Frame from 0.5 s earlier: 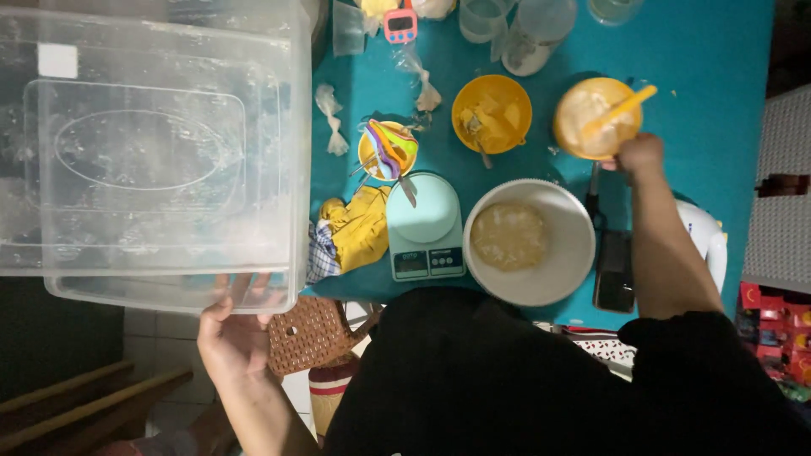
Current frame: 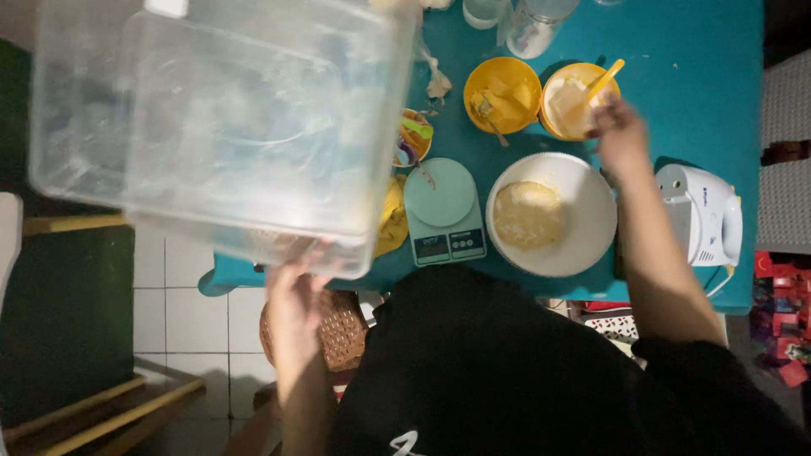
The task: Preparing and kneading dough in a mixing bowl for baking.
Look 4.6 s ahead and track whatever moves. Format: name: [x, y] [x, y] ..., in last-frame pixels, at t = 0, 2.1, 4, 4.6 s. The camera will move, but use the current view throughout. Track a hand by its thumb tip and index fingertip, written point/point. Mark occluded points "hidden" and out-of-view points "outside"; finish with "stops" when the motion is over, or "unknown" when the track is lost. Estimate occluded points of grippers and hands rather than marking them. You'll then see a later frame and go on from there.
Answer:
large clear plastic lid with white sticker: [264, 124] hidden [729, 138] [780, 69]
clear plastic tray: [190, 99] [683, 105] stops
yellow bowl of flour with yellow spoon: [579, 101] [566, 115] stops
left hand: [314, 255]/[304, 222] [479, 219]/[467, 203] [629, 82]/[661, 91] [677, 169]/[673, 151]

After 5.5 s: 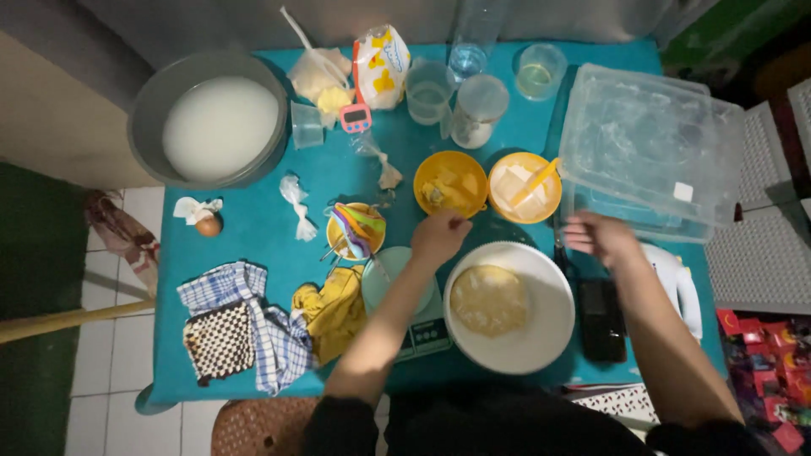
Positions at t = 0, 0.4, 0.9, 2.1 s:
yellow bowl of flour with yellow spoon: [525, 187] [516, 179] [492, 169] [493, 179]
left hand: [470, 224]/[462, 223] [399, 280]/[397, 275] [381, 310]/[380, 304] [347, 332]/[354, 322]
right hand: [587, 212]/[576, 216] [540, 200]/[529, 194] [516, 187]/[508, 182] [539, 283]/[560, 271]

